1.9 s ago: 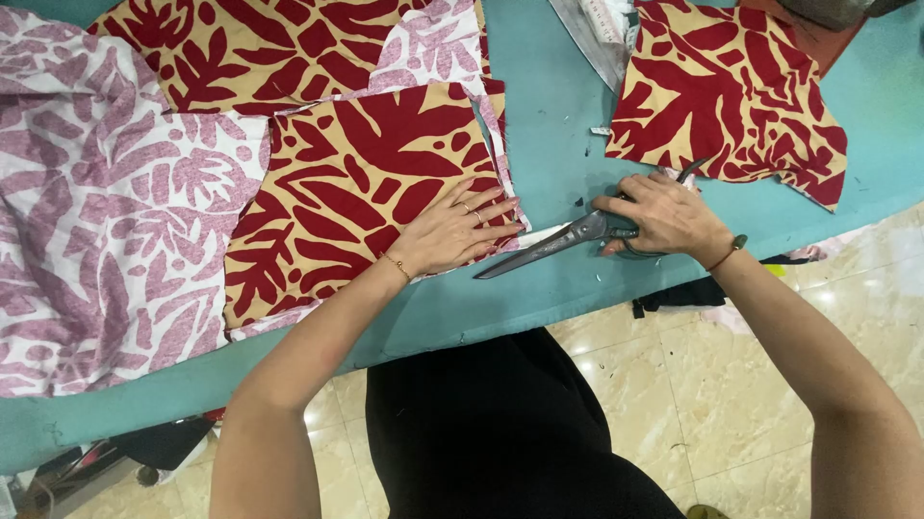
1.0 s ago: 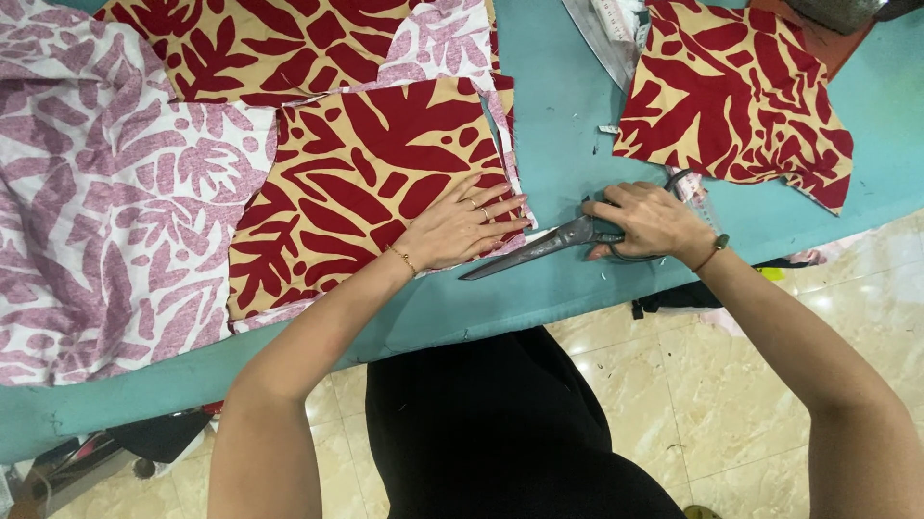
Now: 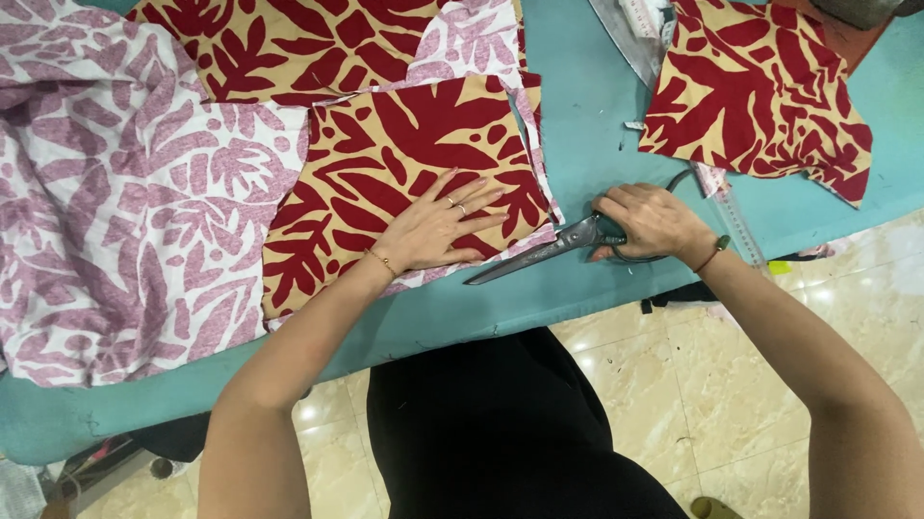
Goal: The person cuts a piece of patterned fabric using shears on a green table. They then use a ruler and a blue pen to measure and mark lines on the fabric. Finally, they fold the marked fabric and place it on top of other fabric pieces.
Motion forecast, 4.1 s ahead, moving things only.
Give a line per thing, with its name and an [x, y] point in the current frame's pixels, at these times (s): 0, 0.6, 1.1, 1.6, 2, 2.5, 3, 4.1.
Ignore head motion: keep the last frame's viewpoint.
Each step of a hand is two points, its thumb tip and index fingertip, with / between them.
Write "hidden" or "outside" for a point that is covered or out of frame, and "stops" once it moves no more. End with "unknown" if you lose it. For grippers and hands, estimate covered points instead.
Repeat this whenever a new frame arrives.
large metal shears with dark handles: [582, 232] [564, 238] [555, 240] [551, 244] [525, 250] [506, 257] [500, 261] [478, 272]
left hand: [487, 261]/[507, 216] [484, 257]/[507, 212] [455, 258]/[476, 218] [440, 266]/[462, 231] [437, 267]/[460, 230] [438, 265]/[461, 228] [430, 258]/[451, 219] [390, 282]/[414, 243]
right hand: [593, 258]/[600, 206] [575, 265]/[583, 215] [565, 268]/[576, 217] [562, 270]/[572, 221] [533, 279]/[542, 226] [514, 285]/[522, 234] [508, 287]/[520, 237] [487, 301]/[498, 246]

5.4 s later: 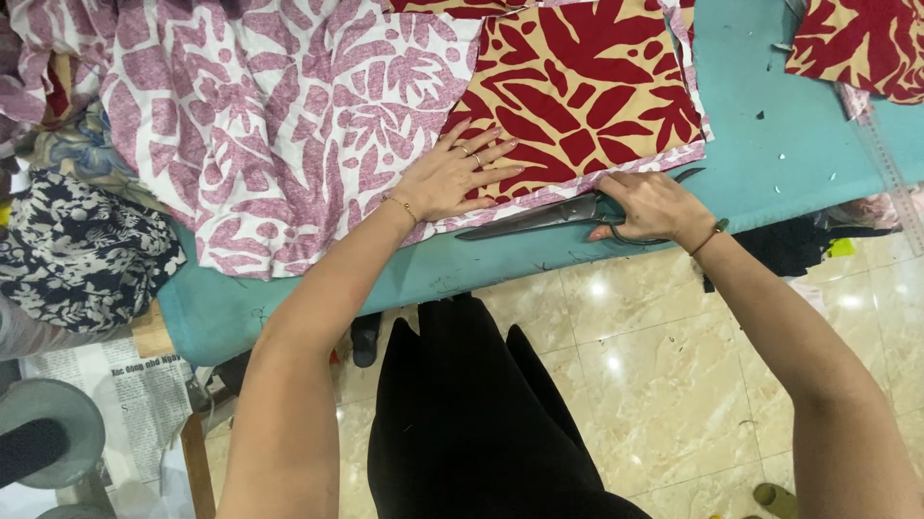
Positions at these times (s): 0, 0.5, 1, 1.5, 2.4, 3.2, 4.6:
large metal shears with dark handles: [580, 211] [569, 214] [561, 226] [557, 235] [536, 301] [526, 253] [688, 136]
left hand: [498, 205]/[521, 169] [502, 207]/[525, 169] [502, 203]/[527, 166] [501, 204]/[525, 167] [467, 259]/[499, 221] [538, 188]/[568, 168] [533, 200]/[567, 158]
right hand: [589, 237]/[600, 182] [576, 245]/[589, 190] [570, 256]/[585, 203] [563, 262]/[578, 217] [528, 332]/[517, 313] [537, 261]/[507, 247] [658, 171]/[702, 155]

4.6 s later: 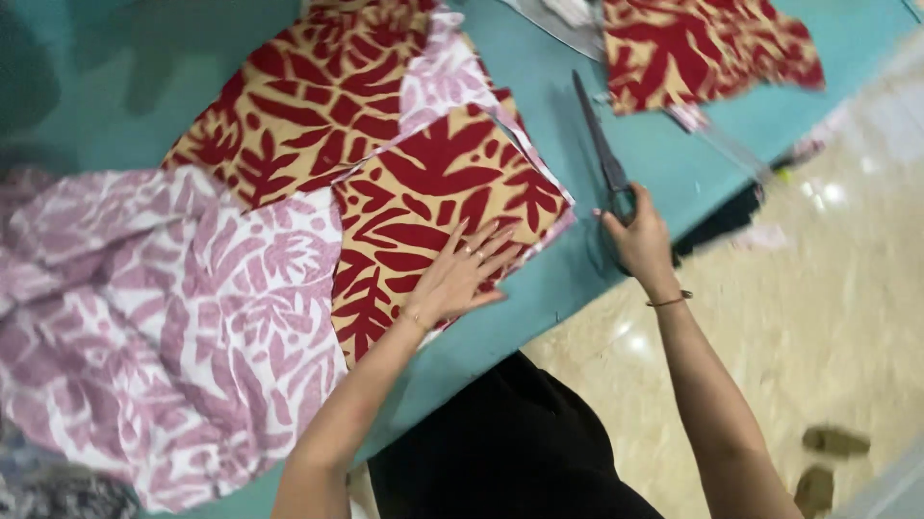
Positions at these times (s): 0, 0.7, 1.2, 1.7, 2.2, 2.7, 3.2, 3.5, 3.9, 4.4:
large metal shears with dark handles: [612, 173] [604, 109] [604, 109] [604, 109] [604, 109] [602, 124] [589, 249] [452, 401] [417, 475] [405, 434]
large pink and white leaf-print fabric: [162, 324] [153, 341] [68, 323] [42, 326] [45, 332] [64, 286] stops
left hand: [509, 298]/[520, 248] [316, 393]/[302, 385] [243, 284]/[204, 270] [302, 298]/[286, 279] [299, 300]/[281, 281] [296, 297]/[281, 279] [308, 289]/[290, 271] [330, 286]/[313, 260] [338, 287]/[328, 263] [340, 291]/[335, 289]
right hand: [603, 215]/[633, 184] [545, 194]/[544, 161] [414, 344]/[401, 320] [403, 323]/[405, 313] [526, 186]/[536, 178] [622, 179]/[639, 139] [583, 317]/[597, 278] [497, 441]/[471, 443] [453, 508]/[447, 470] [412, 451]/[419, 415]

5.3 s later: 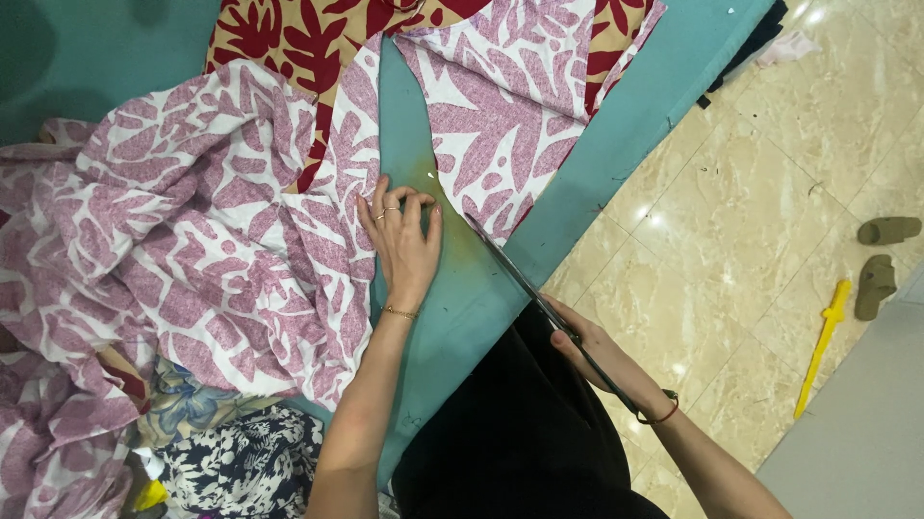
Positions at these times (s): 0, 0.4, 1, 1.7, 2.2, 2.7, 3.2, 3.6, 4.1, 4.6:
large metal shears with dark handles: [549, 310] [549, 313] [524, 304] [498, 296] [481, 288] [462, 262] [458, 253] [457, 246] [458, 231] [466, 236]
thin pink and white fabric strip: hidden hidden [458, 227] [444, 204] [440, 205] [440, 201] [438, 199] stops
left hand: [437, 209]/[428, 204] [437, 209]/[429, 205] [454, 224]/[441, 223] [452, 234]/[444, 235] [447, 235]/[440, 235] stops
right hand: [554, 332]/[541, 297] [548, 329]/[539, 301] [525, 315]/[506, 318] [500, 305]/[479, 311] [490, 296]/[469, 316] [473, 273]/[453, 296] [468, 262]/[450, 286] [466, 253]/[451, 279] [468, 235]/[463, 268] [474, 241]/[461, 267]

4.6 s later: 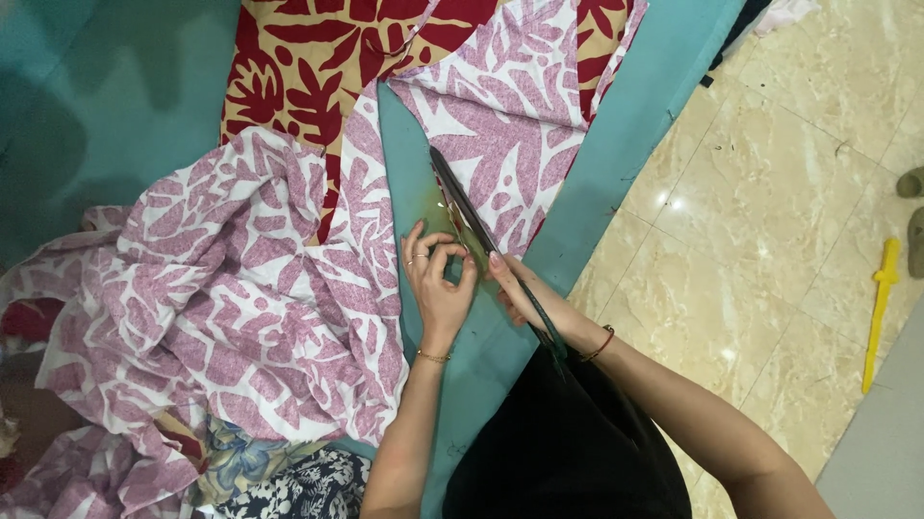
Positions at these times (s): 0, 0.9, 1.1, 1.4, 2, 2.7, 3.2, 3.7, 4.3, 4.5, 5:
large metal shears with dark handles: [489, 254] [510, 283] [552, 323] [621, 355] [630, 329] [632, 315] [635, 313] [667, 332] [646, 312] stops
thin pink and white fabric strip: [453, 213] [430, 206] [409, 220] [429, 202] stops
left hand: [467, 259]/[461, 260] [424, 248]/[422, 249] [392, 247]/[381, 244] [488, 254]/[486, 224] [507, 262]/[508, 243] [504, 255]/[506, 241] [503, 254]/[505, 240] [524, 271]/[520, 238] [518, 271]/[519, 252] [517, 270]/[520, 253] [513, 264]/[519, 249]
right hand: [497, 255]/[488, 282] [516, 297]/[521, 309] [560, 343]/[545, 341] [640, 368]/[605, 367] [645, 335]/[607, 341] [640, 328]/[613, 327] [634, 326]/[618, 325] [686, 350]/[647, 343] [665, 326]/[628, 325] [657, 331]/[629, 318] [646, 331]/[630, 319]

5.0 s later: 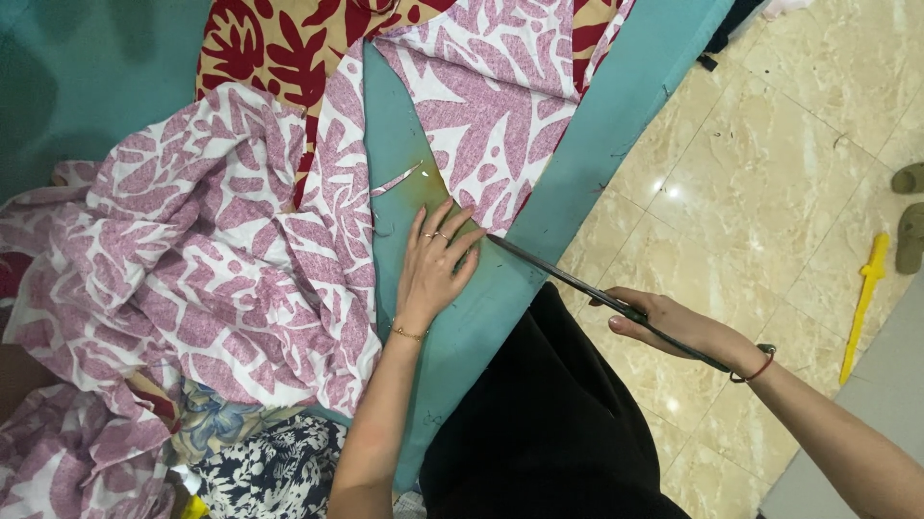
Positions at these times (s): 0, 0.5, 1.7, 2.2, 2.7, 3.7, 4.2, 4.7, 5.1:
large metal shears with dark handles: [609, 300] [635, 325] [533, 297] [532, 294] [530, 293] [572, 295] [646, 141] outside outside
red and tan leaf-print cut fabric panel: [504, 85] [504, 85] [504, 85] [504, 85] [504, 85] [504, 85] [509, 71] [510, 69] [530, 47]
left hand: [476, 248]/[483, 233] [475, 271]/[500, 243] [435, 207]/[438, 178] [431, 205]/[437, 175] [429, 203]/[432, 174] [417, 145]/[392, 110] [485, 87]/[473, 53] [521, 32]/[512, 30] [476, 211]/[485, 192]
right hand: [607, 321]/[596, 308] [644, 349]/[622, 326] [533, 307]/[517, 306] [519, 309]/[526, 308] [521, 304]/[526, 307] [573, 318]/[557, 302] [627, 169]/[645, 142] outside outside

